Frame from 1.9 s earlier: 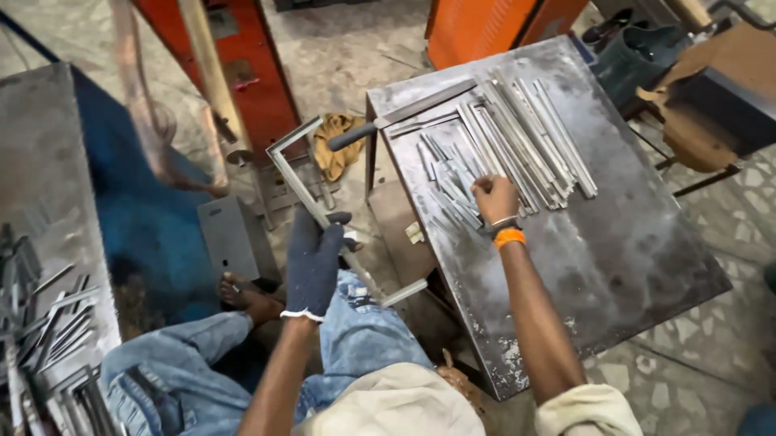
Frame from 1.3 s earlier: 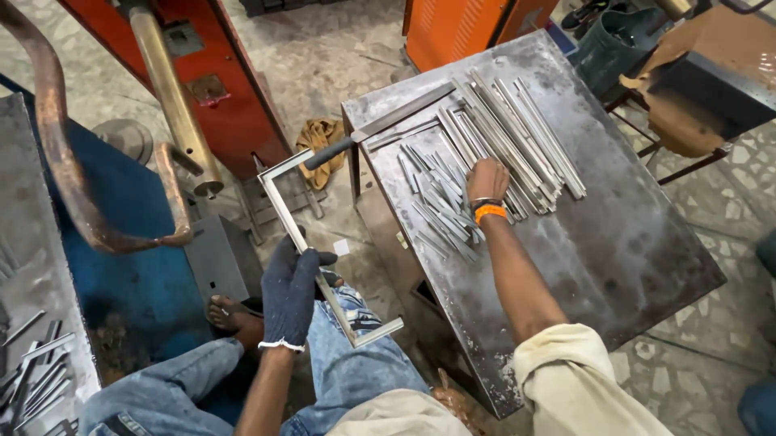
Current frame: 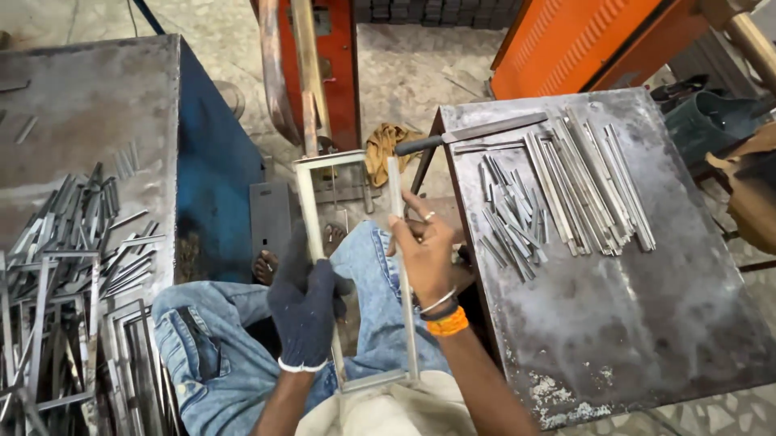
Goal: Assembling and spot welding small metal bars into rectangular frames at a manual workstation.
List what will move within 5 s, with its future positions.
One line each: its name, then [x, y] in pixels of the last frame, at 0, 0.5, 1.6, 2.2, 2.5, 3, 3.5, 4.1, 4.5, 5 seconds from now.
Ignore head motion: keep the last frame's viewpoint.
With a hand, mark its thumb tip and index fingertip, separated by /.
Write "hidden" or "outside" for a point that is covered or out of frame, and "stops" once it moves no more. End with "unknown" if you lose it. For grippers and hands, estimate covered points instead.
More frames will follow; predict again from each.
U-shaped metal frame section: [320, 272] [280, 282] [271, 280] [280, 276] [340, 275] [419, 228] [419, 224] [416, 223] [361, 276] [229, 304]
long metal bar: [404, 269] [351, 269] [339, 266] [344, 260] [384, 233] [422, 170] [424, 166] [419, 167] [366, 216] [202, 247]
left hand: [328, 264]/[312, 219] [281, 268]/[260, 227] [274, 267]/[253, 229] [284, 266]/[264, 223] [332, 277]/[293, 247] [322, 188]/[304, 163] [320, 189]/[314, 174] [320, 188]/[310, 173] [359, 249]/[355, 240] [270, 208]/[286, 205]
right hand: [391, 221]/[399, 192] [327, 221]/[330, 186] [319, 222]/[322, 184] [323, 218]/[326, 181] [347, 208]/[345, 177] [361, 178]/[346, 158] [365, 176]/[338, 161] [367, 176]/[347, 170] [312, 223]/[287, 211] [336, 213]/[345, 182]

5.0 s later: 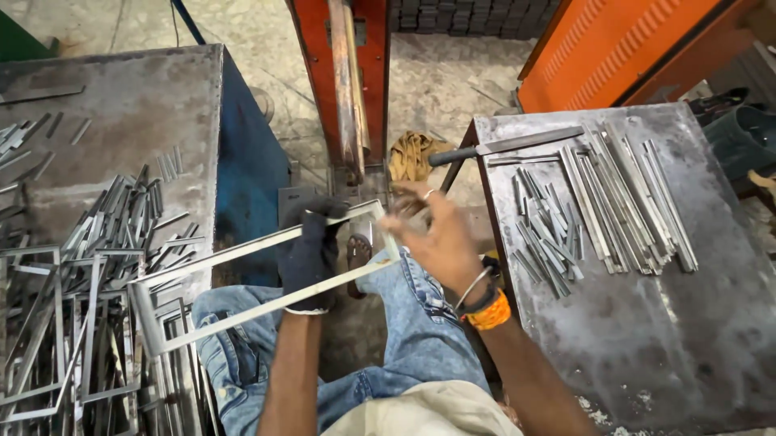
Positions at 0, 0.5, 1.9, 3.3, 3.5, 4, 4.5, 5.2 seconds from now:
U-shaped metal frame section: [279, 303] [256, 262] [251, 241] hidden hidden [104, 348] stops
long metal bar: [255, 246] [242, 205] [236, 186] hidden hidden [148, 347] stops
left hand: [316, 210]/[331, 207] [236, 171]/[273, 194] [251, 145]/[281, 187] [111, 338]/[100, 340] [163, 308]/[157, 307] [363, 225]/[359, 219] [415, 214]/[409, 208] [447, 227]/[440, 222]
right hand: [385, 216]/[394, 186] [361, 198]/[365, 173] [360, 186]/[362, 161] [320, 285]/[323, 282] [322, 280]/[326, 273] [465, 240]/[468, 235] [558, 230]/[570, 222] [581, 213]/[590, 213]

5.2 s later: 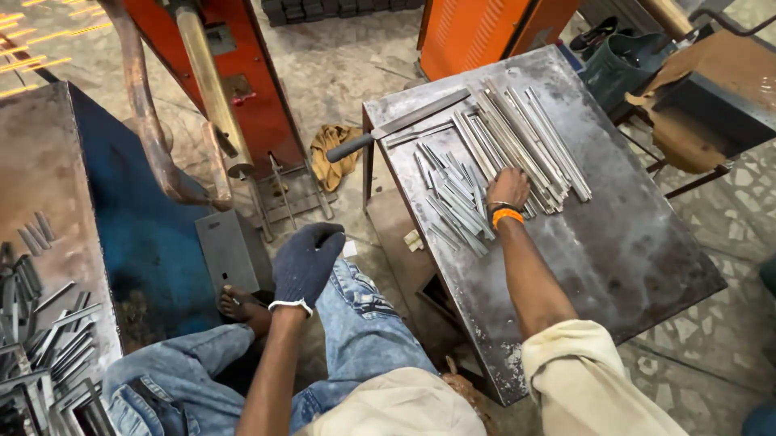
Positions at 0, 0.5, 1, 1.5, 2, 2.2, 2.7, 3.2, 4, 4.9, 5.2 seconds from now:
long metal bar: hidden [473, 197] [361, 214] [258, 271] [99, 314] [74, 314] [64, 294] [69, 290] [61, 295] [368, 253] [464, 186]
short metal bar: hidden hidden hidden [425, 179] [249, 245] [233, 243] [219, 230] [223, 228] [214, 238] [478, 233] [528, 232]
left hand: [341, 236]/[337, 230] [398, 221]/[396, 208] [359, 221]/[364, 213] [288, 245]/[285, 234] [168, 271]/[158, 260] [147, 270]/[138, 253] [141, 250]/[133, 243] [145, 251]/[143, 243] [140, 252]/[134, 243] [333, 262]/[332, 254] [309, 250]/[306, 247]
right hand: [493, 178]/[501, 175] [467, 205]/[464, 209] [437, 176]/[443, 174] [415, 178]/[422, 175] [247, 258]/[243, 222] [233, 252]/[226, 220] [215, 233]/[209, 205] [225, 237]/[230, 185] [213, 244]/[213, 190] [367, 260]/[347, 235] [439, 186]/[440, 183]

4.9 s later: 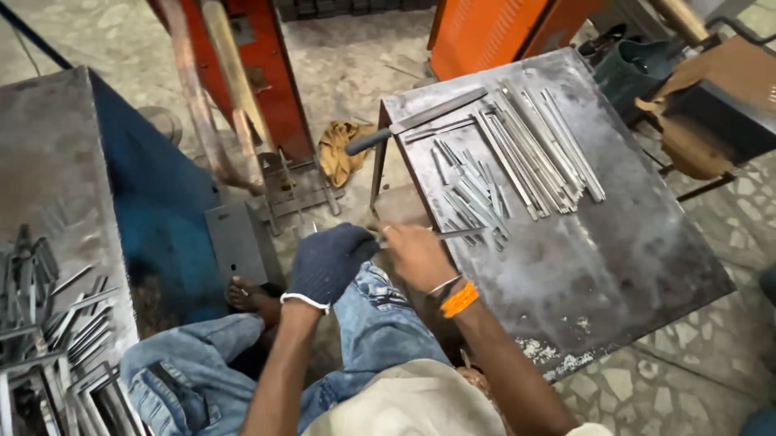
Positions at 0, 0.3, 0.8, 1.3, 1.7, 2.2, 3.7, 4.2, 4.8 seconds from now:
long metal bar: [400, 240] [487, 183] [487, 193] [398, 244] [362, 250] [371, 177] [368, 177] [371, 173] [364, 173]
short metal bar: [502, 227] [548, 230] hidden hidden hidden hidden [471, 193] [474, 188] [465, 195]
short metal bar: hidden hidden hidden [343, 218] [283, 236] [260, 207] [263, 203] [263, 202] [252, 201]
left hand: [369, 246]/[366, 238] [346, 234]/[341, 231] [374, 240]/[368, 236] [333, 221]/[339, 204] [296, 240]/[304, 232] [260, 212]/[252, 191] [263, 203]/[263, 193] [262, 202]/[265, 190] [244, 211]/[240, 192]
right hand: [397, 247]/[379, 222] [462, 181]/[462, 179] [463, 183]/[476, 183] [378, 244]/[381, 234] [341, 256]/[348, 233] [323, 192]/[318, 172] [316, 191]/[314, 174] [320, 190]/[316, 173] [314, 187]/[314, 170]

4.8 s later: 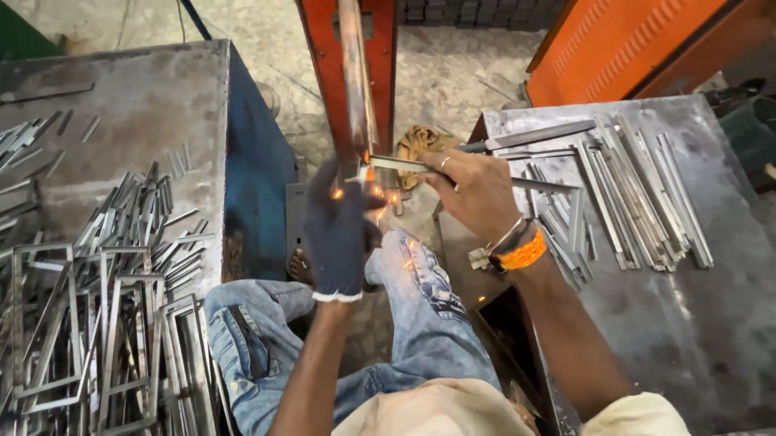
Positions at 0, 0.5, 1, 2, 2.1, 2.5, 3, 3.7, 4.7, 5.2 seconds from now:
long metal bar: [473, 176] [444, 215] [397, 247] [429, 270] [442, 276] [456, 275] [458, 270] [438, 268] [344, 294] [345, 293]
short metal bar: [576, 218] [544, 246] [290, 240] [375, 206] [393, 206] [433, 188] [436, 183] [452, 165] [346, 171] [349, 172]
short metal bar: [364, 180] [348, 241] [507, 218] [513, 296] [524, 310] [530, 340] [532, 337] [490, 366] [408, 398] [405, 398]
long metal bar: hidden hidden hidden hidden hidden hidden [587, 200] [620, 213] [406, 272] [403, 274]
left hand: [356, 188]/[353, 171] [442, 279]/[458, 281] [389, 244]/[403, 230] [422, 255]/[428, 254] [434, 260]/[441, 259] [454, 259]/[459, 255] [458, 252]/[463, 250] [444, 250]/[439, 220] [341, 260]/[328, 225] [341, 260]/[329, 225]
right hand: [421, 179]/[424, 164] [409, 220]/[413, 208] [439, 251]/[426, 257] [567, 213]/[582, 213] [570, 211]/[582, 212] [597, 207]/[601, 205] [597, 211]/[599, 207] [617, 205]/[625, 190] [393, 258]/[396, 213] [390, 258]/[393, 212]

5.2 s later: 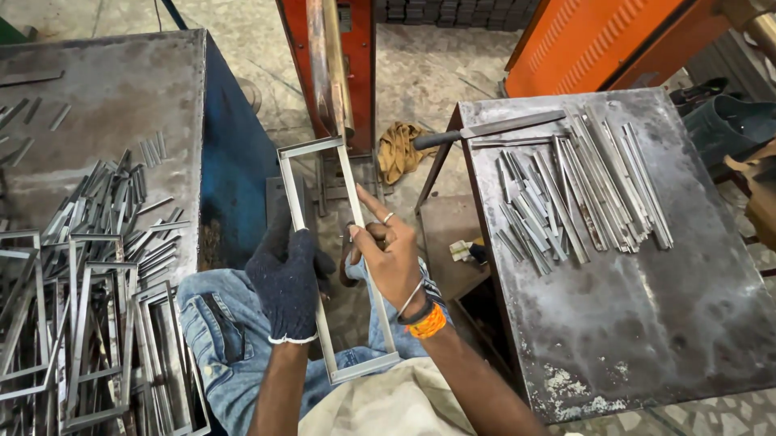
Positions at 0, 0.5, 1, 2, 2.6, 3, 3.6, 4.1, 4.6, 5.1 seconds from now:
long metal bar: [308, 266] [303, 264] [330, 253] [447, 187] [440, 214] [322, 284] [246, 267] [242, 243] [242, 233] [244, 228]
short metal bar: [310, 147] [307, 151] [306, 149] [341, 173] [334, 199] [206, 276] [118, 265] [118, 240] [117, 230] [120, 224]
short metal bar: [366, 367] [360, 367] [408, 340] [542, 142] [536, 172] [428, 233] [353, 206] [345, 184] [347, 174] [346, 173]
long metal bar: [366, 248] [366, 251] [383, 227] [441, 129] [434, 156] [311, 224] [230, 208] [224, 186] [223, 178] [224, 172]
left hand: [303, 234]/[292, 200] [302, 234]/[289, 200] [326, 236]/[315, 214] [343, 162]/[329, 145] [323, 193]/[341, 200] [319, 222]/[325, 206] [218, 178]/[261, 210] [219, 151]/[255, 188] [219, 137]/[253, 178] [219, 141]/[254, 182]
right hand: [353, 233]/[356, 188] [353, 234]/[356, 189] [367, 220]/[367, 176] [383, 149]/[367, 133] [376, 168]/[358, 151] [306, 224]/[290, 200] [348, 208]/[355, 171] [342, 186]/[345, 153] [343, 175]/[344, 143] [343, 171]/[349, 135]

